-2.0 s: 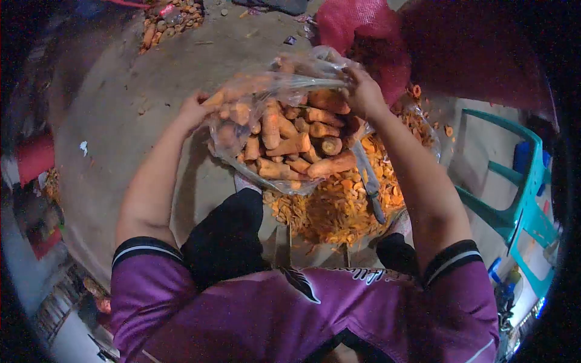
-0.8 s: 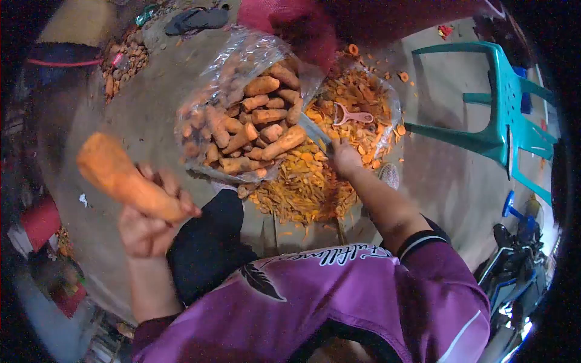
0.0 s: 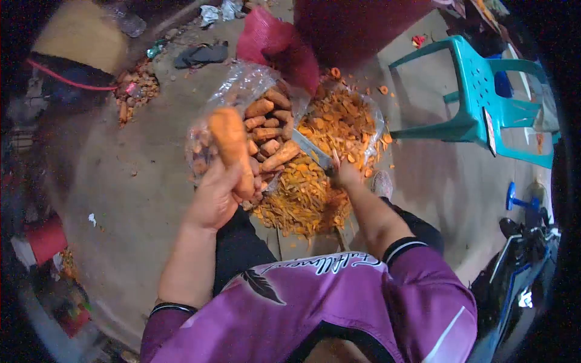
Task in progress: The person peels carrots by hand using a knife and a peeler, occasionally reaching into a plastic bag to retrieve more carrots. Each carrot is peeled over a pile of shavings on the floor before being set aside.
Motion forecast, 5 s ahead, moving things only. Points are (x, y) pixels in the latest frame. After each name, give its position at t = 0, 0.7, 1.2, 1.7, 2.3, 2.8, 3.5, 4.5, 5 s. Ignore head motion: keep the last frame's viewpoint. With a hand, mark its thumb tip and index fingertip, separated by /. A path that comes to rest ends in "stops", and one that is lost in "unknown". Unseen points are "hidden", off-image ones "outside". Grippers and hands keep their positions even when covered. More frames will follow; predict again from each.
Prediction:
large carrot: (233, 150) (314, 179) (326, 160) (329, 163) (331, 176) (331, 166) (332, 162) (337, 174) (340, 173)
pink Y-shaped peeler: (337, 161) (390, 166) (384, 168) (351, 171) (353, 165) (361, 157) (355, 166) (365, 154) (365, 164)
left hand: (241, 165)/(249, 147) (304, 172)/(311, 151) (322, 143)/(334, 138) (320, 151)/(342, 153) (329, 153)/(346, 159) (324, 151)/(339, 155) (325, 152)/(343, 154) (331, 162)/(345, 166) (340, 161)/(351, 166)
right hand: (336, 170)/(344, 164) (393, 180)/(395, 168) (388, 154)/(387, 141) (353, 156)/(349, 155) (354, 146)/(351, 150) (362, 144)/(361, 142) (353, 152)/(352, 154) (362, 146)/(361, 143) (361, 154)/(361, 153)

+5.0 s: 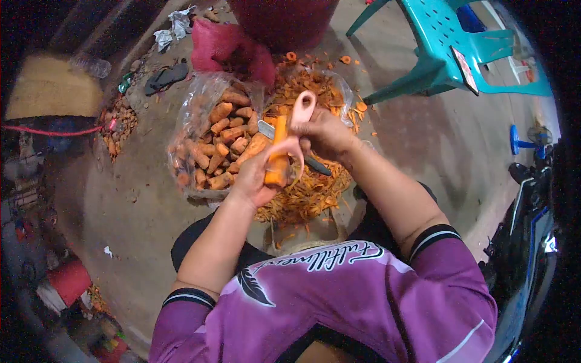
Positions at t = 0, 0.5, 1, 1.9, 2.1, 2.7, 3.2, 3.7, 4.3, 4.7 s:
large carrot: (278, 152) (279, 150) (289, 157) (282, 157) (281, 156) (292, 160) (275, 151) (277, 149) (282, 154) (281, 159)
pink Y-shaped peeler: (293, 136) (291, 141) (331, 91) (317, 102) (317, 100) (328, 95) (313, 103) (308, 113) (331, 93) (311, 113)
left hand: (272, 141)/(289, 143) (272, 138)/(290, 140) (279, 147)/(294, 155) (273, 144)/(291, 147) (273, 144)/(290, 146) (286, 153)/(298, 157) (266, 142)/(283, 142) (268, 141)/(286, 141) (272, 142)/(294, 146) (271, 146)/(291, 150)
right hand: (291, 128)/(295, 127) (290, 133)/(292, 131) (333, 79)/(334, 83) (316, 94)/(316, 95) (319, 90)/(318, 93) (333, 82)/(333, 85) (319, 88)/(318, 93) (308, 104)/(309, 106) (331, 83)/(331, 88) (310, 106)/(312, 106)

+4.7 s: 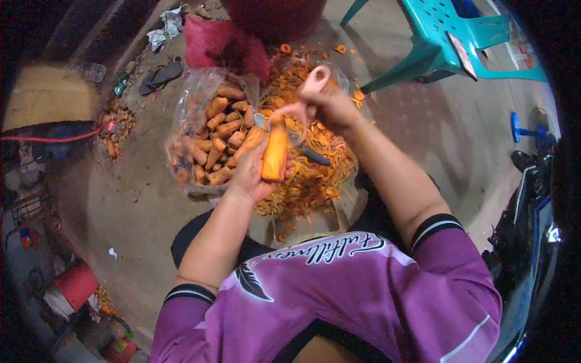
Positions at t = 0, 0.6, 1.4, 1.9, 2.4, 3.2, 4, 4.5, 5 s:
pink Y-shaped peeler: (303, 102) (318, 84) (324, 84) (304, 100) (302, 101) (297, 113) (290, 124) (307, 97) (319, 83)
left hand: (264, 137)/(285, 140) (268, 138)/(287, 143) (276, 140)/(294, 146) (264, 135)/(282, 136) (259, 132)/(277, 134) (256, 133)/(274, 131) (262, 132)/(281, 133) (269, 137)/(283, 136) (267, 136)/(285, 136)
right hand: (301, 94)/(303, 94) (319, 74)/(319, 77) (326, 70)/(326, 74) (305, 85)/(303, 89) (302, 92)/(304, 93) (297, 99)/(297, 101) (289, 111)/(292, 111) (308, 84)/(311, 87) (323, 71)/(322, 74)

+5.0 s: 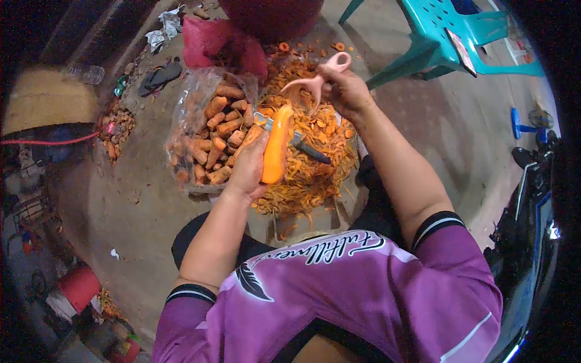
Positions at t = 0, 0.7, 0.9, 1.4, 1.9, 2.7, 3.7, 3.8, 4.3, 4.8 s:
large carrot: (277, 145) (272, 145) (271, 141) (272, 141) (278, 149) (270, 145) (271, 133) (272, 134) (281, 139) (287, 116)
pink Y-shaped peeler: (318, 81) (298, 109) (290, 130) (285, 134) (312, 89) (326, 97) (305, 112) stops
black-handled knife: (295, 140) (295, 140) (295, 140) (295, 140) (295, 140) (295, 140) (257, 135) (265, 131) (250, 150) (248, 139)
left hand: (266, 135)/(284, 135) (258, 129)/(278, 129) (261, 129)/(281, 127) (260, 129)/(280, 128) (269, 137)/(284, 142) (266, 142)/(269, 132) (251, 162)/(239, 144) (255, 163)/(242, 148) (275, 163)/(264, 147) (250, 127)/(263, 126)
right hand: (321, 69)/(320, 71) (298, 94)/(298, 96) (288, 115)/(289, 115) (283, 128)/(283, 127) (315, 76)/(315, 77) (328, 86)/(330, 90) (296, 137)/(298, 136) (305, 139)/(308, 131) (297, 156)/(300, 151) (291, 137)/(286, 125)

